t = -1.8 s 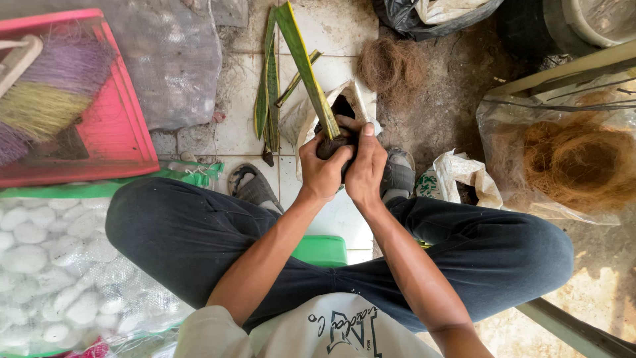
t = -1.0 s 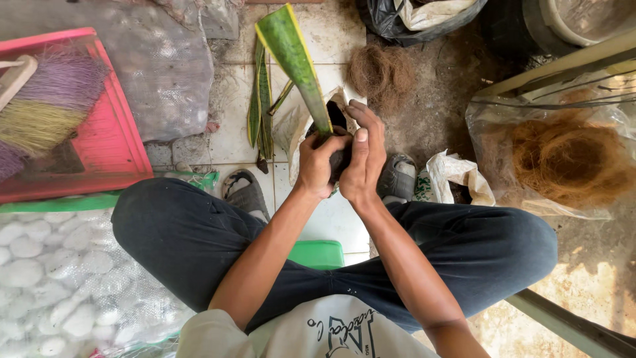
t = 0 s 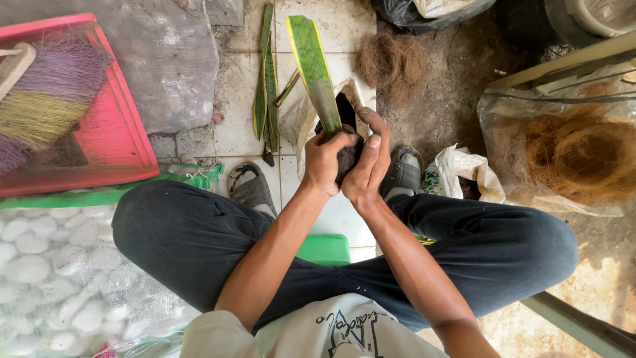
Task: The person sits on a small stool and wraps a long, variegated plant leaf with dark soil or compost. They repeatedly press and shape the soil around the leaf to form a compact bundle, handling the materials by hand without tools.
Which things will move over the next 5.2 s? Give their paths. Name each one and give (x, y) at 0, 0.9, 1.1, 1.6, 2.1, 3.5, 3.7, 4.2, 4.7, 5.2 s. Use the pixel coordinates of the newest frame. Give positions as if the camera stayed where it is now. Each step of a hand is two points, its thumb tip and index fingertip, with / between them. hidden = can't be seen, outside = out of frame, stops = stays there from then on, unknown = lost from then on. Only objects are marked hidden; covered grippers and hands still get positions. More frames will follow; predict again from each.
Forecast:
soil ball with variegated leaf: (345, 151) (341, 135) (339, 133) (344, 129) (352, 142) (348, 151) (350, 147) (359, 165) (363, 161) (340, 152)
left hand: (350, 138)/(352, 133) (344, 124)/(350, 121) (344, 124)/(352, 123) (336, 115)/(353, 120) (341, 126)/(354, 110) (346, 134)/(354, 127) (321, 124)/(347, 117) (347, 150)/(365, 130) (348, 147)/(371, 122) (354, 141)/(353, 131)
right hand: (376, 138)/(363, 114) (358, 133)/(354, 109) (357, 129)/(348, 108) (356, 133)/(346, 119) (386, 135)/(370, 103) (369, 154)/(362, 115) (387, 156)/(379, 107) (393, 165)/(379, 149) (404, 146)/(405, 124) (373, 137)/(378, 114)

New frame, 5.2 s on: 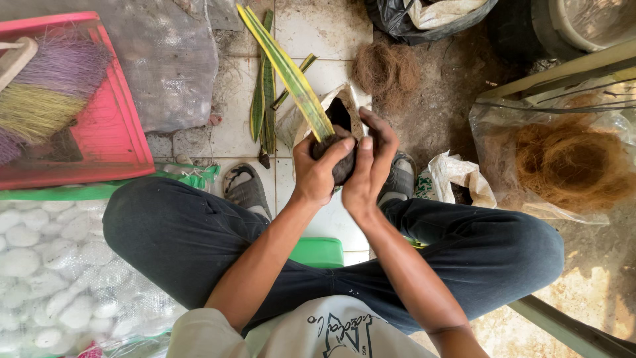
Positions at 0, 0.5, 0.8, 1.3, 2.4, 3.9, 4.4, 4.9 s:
soil ball with variegated leaf: (335, 154) (330, 143) (329, 151) (329, 139) (322, 134) (320, 134) (319, 134) (325, 134)
left hand: (349, 144)/(348, 134) (321, 119)/(335, 114) (328, 130)/(328, 135) (327, 121)/(337, 105) (337, 123)/(329, 114) (328, 122)/(322, 114) (334, 147)/(328, 110) (336, 159)/(334, 108)
right hand: (368, 140)/(372, 118) (318, 175)/(330, 140) (319, 170)/(325, 158) (335, 168)/(350, 139) (342, 165)/(345, 155) (338, 166)/(342, 152) (340, 170)/(352, 145) (351, 165)/(355, 156)

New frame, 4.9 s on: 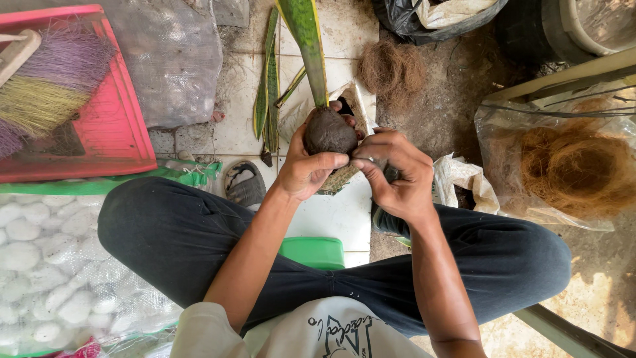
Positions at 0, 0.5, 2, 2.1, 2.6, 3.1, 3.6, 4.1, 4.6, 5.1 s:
left hand: (339, 159)/(338, 107) (325, 137)/(334, 109) (328, 137)/(338, 105) (331, 137)/(340, 106) (345, 145)/(345, 110) (347, 147)/(345, 110) (350, 150)/(347, 111) (352, 148)/(351, 113) (347, 145)/(347, 110) (344, 146)/(345, 109)
right hand: (354, 166)/(359, 157) (341, 185)/(349, 155) (451, 115)/(458, 107) (463, 120)/(468, 103) (469, 116)/(473, 112) (350, 171)/(358, 153) (352, 169)/(357, 157) (355, 164)/(360, 161) (354, 168)/(358, 166) (354, 171)/(357, 171)

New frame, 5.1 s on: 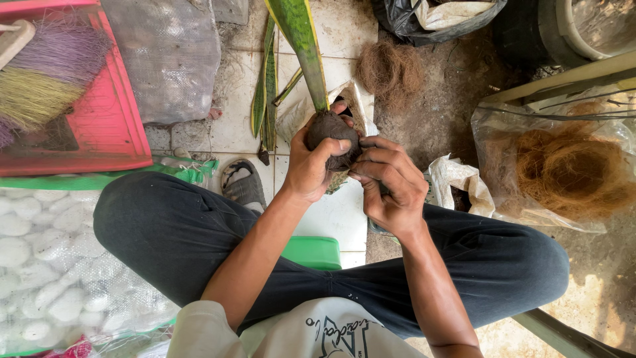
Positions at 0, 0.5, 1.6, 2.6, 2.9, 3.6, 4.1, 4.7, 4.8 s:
soil ball with variegated leaf: (331, 135) (327, 134) (304, 121) (319, 129) (321, 130) (334, 135) (334, 138) (339, 145) (334, 147)
left hand: (343, 145)/(344, 108) (336, 143)/(341, 106) (313, 121)/(311, 92) (330, 138)/(331, 102) (333, 142)/(334, 106) (330, 133)/(344, 108) (348, 141)/(349, 120) (351, 154)/(357, 130) (347, 152)/(352, 129)
right hand: (352, 169)/(356, 170) (347, 176)/(354, 177) (392, 193)/(388, 203) (513, 135)/(506, 121) (510, 131)/(513, 124) (388, 157)/(396, 145) (353, 167)/(363, 156) (363, 166)/(366, 128) (352, 167)/(363, 128)

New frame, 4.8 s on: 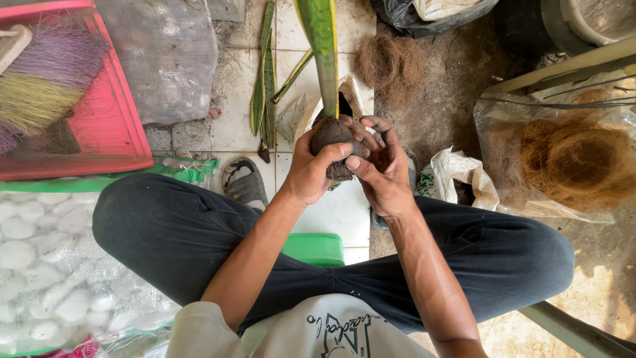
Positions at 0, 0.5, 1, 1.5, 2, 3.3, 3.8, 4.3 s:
soil ball with variegated leaf: (333, 142) (334, 147) (326, 150) (343, 149) (341, 175) (343, 170) (351, 162) (343, 166)
left hand: (346, 147)/(351, 124) (331, 126)/(342, 124) (333, 147)/(337, 133) (330, 133)/(349, 115) (347, 147)/(353, 153) (343, 148)/(355, 145) (343, 137)/(364, 134) (336, 138)/(355, 140)
right hand: (351, 162)/(362, 122) (334, 166)/(351, 130) (339, 171)/(345, 162) (324, 193)/(372, 137) (326, 190)/(360, 146) (329, 187)/(359, 141) (327, 191)/(374, 131) (344, 185)/(348, 156)

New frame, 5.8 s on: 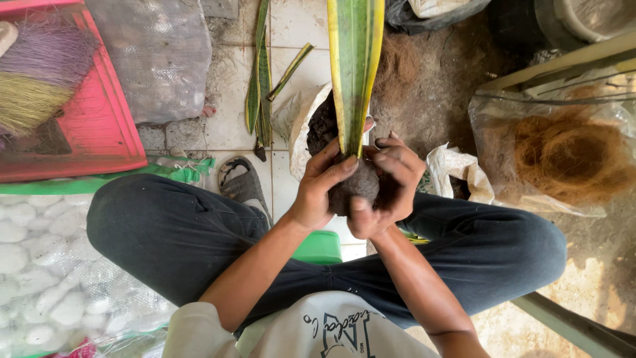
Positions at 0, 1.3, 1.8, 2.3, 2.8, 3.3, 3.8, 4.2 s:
soil ball with variegated leaf: (353, 182) (351, 190) (351, 185) (347, 187) (347, 165) (336, 163) stops
left hand: (349, 160)/(366, 128) (329, 183)/(360, 153) (321, 185)/(336, 166) (328, 183)/(339, 166) (346, 146)/(353, 130) (336, 142)/(351, 136) (348, 174)/(357, 139) (355, 182)/(361, 147)
right hand: (359, 198)/(380, 158) (362, 202)/(361, 174) (373, 196)/(376, 166) (368, 181)/(374, 167) (378, 144)/(359, 140) (368, 154)/(370, 135) (372, 179)/(360, 156) (370, 176)/(365, 157)

